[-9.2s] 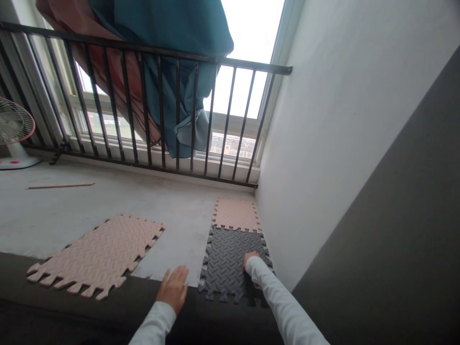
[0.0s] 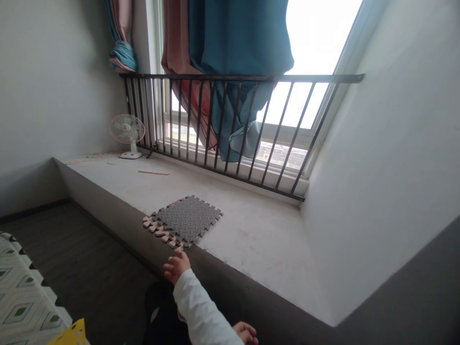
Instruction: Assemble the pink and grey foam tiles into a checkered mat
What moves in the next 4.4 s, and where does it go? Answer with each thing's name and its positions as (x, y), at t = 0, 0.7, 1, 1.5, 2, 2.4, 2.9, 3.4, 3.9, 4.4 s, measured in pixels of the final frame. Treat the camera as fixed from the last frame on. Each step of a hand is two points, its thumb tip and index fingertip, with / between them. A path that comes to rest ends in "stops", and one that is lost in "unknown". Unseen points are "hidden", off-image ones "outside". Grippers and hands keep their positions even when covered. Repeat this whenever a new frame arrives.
grey foam tile: (188, 218) (188, 218) (190, 216) (265, 260) (277, 270) (278, 269) (282, 267) stops
right hand: (168, 260)/(172, 253) (199, 235)/(200, 236) (204, 231)/(203, 233) (306, 292)/(305, 287) (261, 314)/(265, 278) (259, 293)/(265, 274) (263, 289)/(269, 273) (272, 302)/(268, 275) (273, 301)/(269, 275) (299, 287)/(302, 270)

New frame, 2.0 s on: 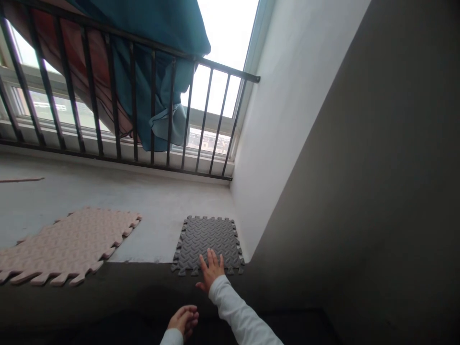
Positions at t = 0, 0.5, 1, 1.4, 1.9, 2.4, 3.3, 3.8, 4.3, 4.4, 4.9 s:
grey foam tile: (208, 243) (210, 242) (213, 240) (212, 240) (214, 237) stops
pink foam tile: (68, 243) (68, 243) (68, 243) (68, 243) (68, 243) (68, 243) (92, 235) (164, 236) (164, 234) (164, 234) (159, 233)
left hand: (194, 312)/(193, 308) (188, 312)/(190, 309) (190, 312)/(191, 308) (189, 311)/(192, 308) (190, 312)/(191, 309) (176, 299)/(178, 295) (124, 255)/(125, 251) (195, 260)/(198, 254) (187, 260)/(190, 251) (187, 259)/(190, 251) (186, 254)/(187, 249)
right hand: (198, 287)/(200, 255) (195, 271)/(201, 252) (199, 266)/(204, 249) (207, 271)/(203, 251) (208, 270)/(205, 250) (229, 248)/(231, 234) unknown

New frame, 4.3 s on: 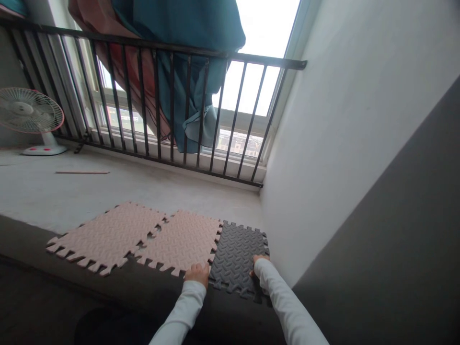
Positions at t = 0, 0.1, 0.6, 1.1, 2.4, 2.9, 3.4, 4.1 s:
pink foam tile: (183, 241) (183, 242) (179, 239) (175, 237) (176, 237) (176, 238) (175, 238) (172, 239)
left hand: (204, 275)/(208, 265) (203, 275)/(208, 265) (203, 268)/(205, 261) (197, 266)/(201, 260) (194, 272)/(197, 263) (201, 265)/(198, 264) (208, 258)/(207, 250) (215, 245)/(212, 235)

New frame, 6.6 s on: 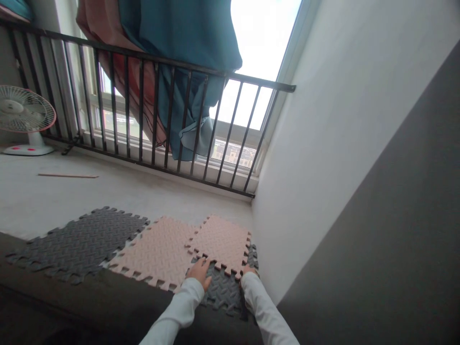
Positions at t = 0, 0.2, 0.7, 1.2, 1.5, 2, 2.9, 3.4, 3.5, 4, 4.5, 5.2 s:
pink foam tile: (221, 241) (220, 239) (225, 235) (230, 223) stops
left hand: (208, 280)/(209, 260) (179, 279)/(170, 262) (177, 284)/(169, 266) (179, 286)/(171, 274) (179, 287)/(172, 275) (177, 285)/(170, 270) stops
right hand: (238, 279)/(242, 266) (226, 275)/(233, 257) (217, 253)/(221, 245) (228, 239)/(230, 232) (230, 238)/(232, 231) (231, 236)/(234, 229) (237, 239)/(250, 238) (235, 241)/(244, 238) (233, 240)/(242, 237) (222, 241)/(229, 234) (210, 239)/(218, 231) (204, 234)/(210, 231)

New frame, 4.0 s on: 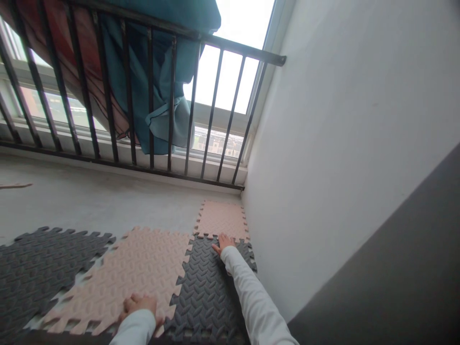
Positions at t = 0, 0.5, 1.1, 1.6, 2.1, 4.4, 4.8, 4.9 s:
grey foam tile: (40, 271) (40, 271) (40, 271) (40, 271) (40, 271) (138, 213) (161, 225) (162, 225)
left hand: (159, 315)/(149, 300) (158, 315)/(147, 298) (159, 318)/(147, 298) (158, 319)/(147, 297) (160, 318)/(146, 294) (163, 321)/(153, 296) (170, 320)/(158, 296) (166, 320)/(155, 297)
right hand: (213, 245)/(220, 235) (198, 246)/(208, 234) (190, 241)/(197, 236) (187, 244)/(198, 233) (188, 246)/(199, 235) (183, 221)/(179, 219) (187, 249)/(190, 239) (184, 254)/(189, 238)

